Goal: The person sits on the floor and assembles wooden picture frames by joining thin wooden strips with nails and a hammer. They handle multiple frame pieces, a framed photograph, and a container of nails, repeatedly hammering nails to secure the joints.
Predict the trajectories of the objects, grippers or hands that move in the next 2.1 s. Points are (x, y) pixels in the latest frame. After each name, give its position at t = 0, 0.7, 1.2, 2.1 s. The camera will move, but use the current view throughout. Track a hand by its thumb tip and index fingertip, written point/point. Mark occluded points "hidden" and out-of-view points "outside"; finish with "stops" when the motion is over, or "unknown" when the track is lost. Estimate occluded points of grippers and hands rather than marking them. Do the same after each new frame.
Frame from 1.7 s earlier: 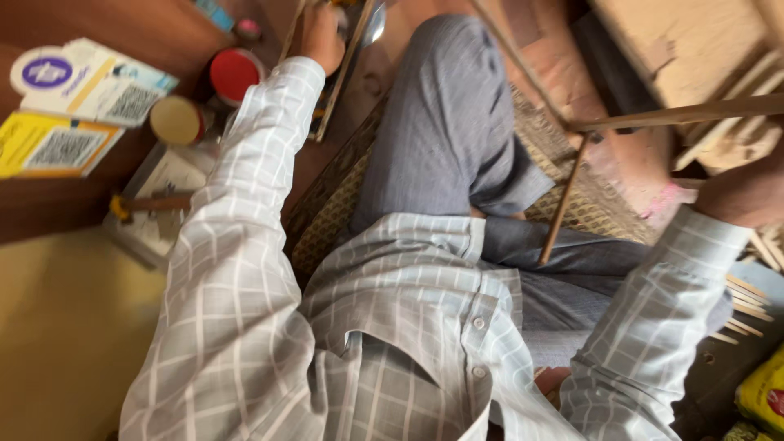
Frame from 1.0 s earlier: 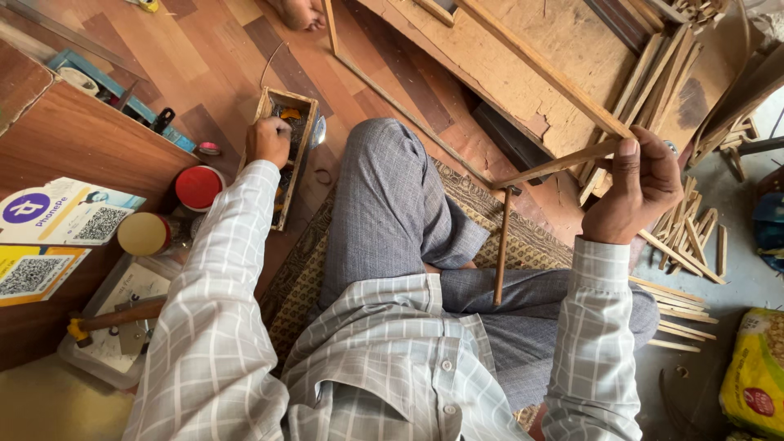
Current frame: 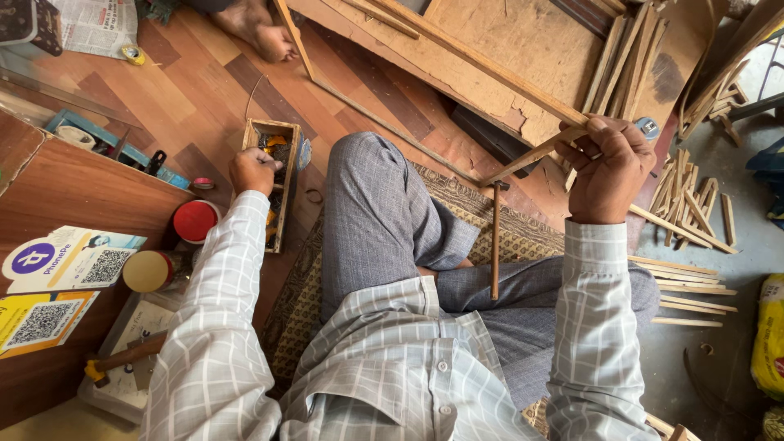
rectangular wooden frame: (529, 157) (535, 157) (553, 155) (547, 157)
small hammer with wooden handle: (495, 235) (495, 235) (495, 235) (666, 193)
left hand: (281, 158)/(273, 160) (478, 115)/(476, 114) (591, 112)/(583, 114) (595, 111)/(585, 115)
right hand: (601, 123)/(590, 119) (602, 126)/(588, 119) (558, 198)/(558, 195) (613, 269)/(621, 248)

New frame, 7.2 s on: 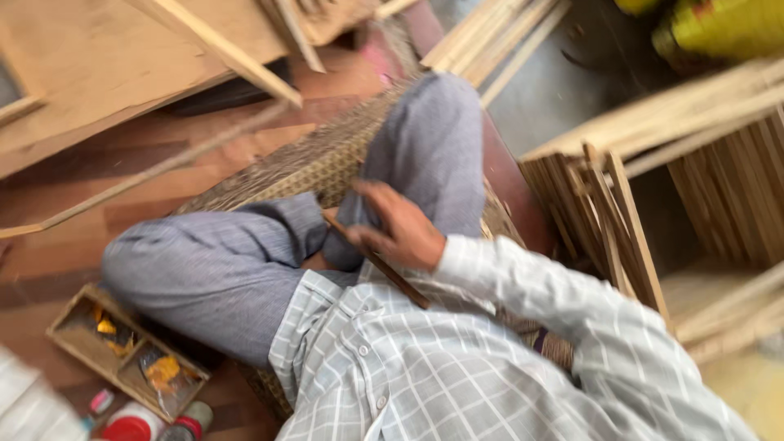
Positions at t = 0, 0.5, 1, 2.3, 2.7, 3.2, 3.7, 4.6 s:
rectangular wooden frame: hidden hidden (537, 287) (663, 136) stops
thin wooden strip: (524, 51) (524, 51) (524, 51) (524, 51) (524, 51) (512, 37) outside outside
long thin wooden strip: hidden hidden hidden outside outside outside outside (260, 5)
right hand: (358, 236)/(364, 190) (527, 42)/(520, 28) (775, 139)/(769, 154) (660, 51)/(677, 37) (471, 120)/(492, 122) (493, 111)/(490, 106) (542, 122)/(541, 112) (595, 91)/(576, 93)

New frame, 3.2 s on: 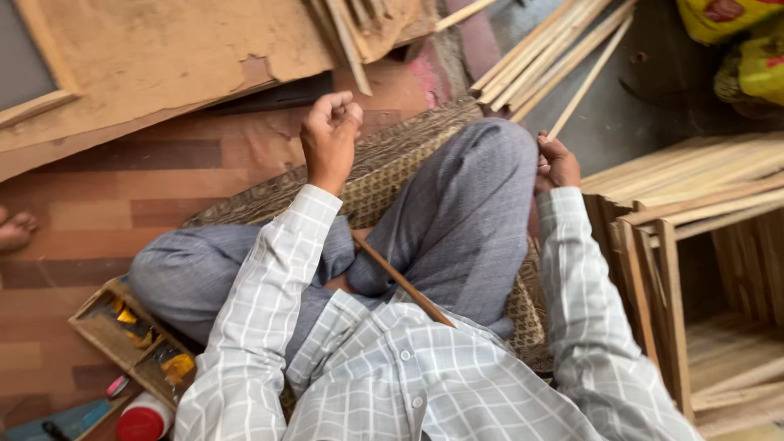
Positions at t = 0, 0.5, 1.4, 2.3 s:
thin wooden strip: (592, 76) (660, 66) (561, 41) (478, 68)
long thin wooden strip: (333, 31) (333, 31) (318, 22) (314, 45)
left hand: (358, 113)/(357, 98) (398, 93)/(385, 88) (372, 62)/(366, 48) (336, 61)/(337, 62)
right hand: (541, 132)/(538, 126) (603, 166)/(602, 154) (674, 148)/(652, 147) (588, 156)/(568, 148)

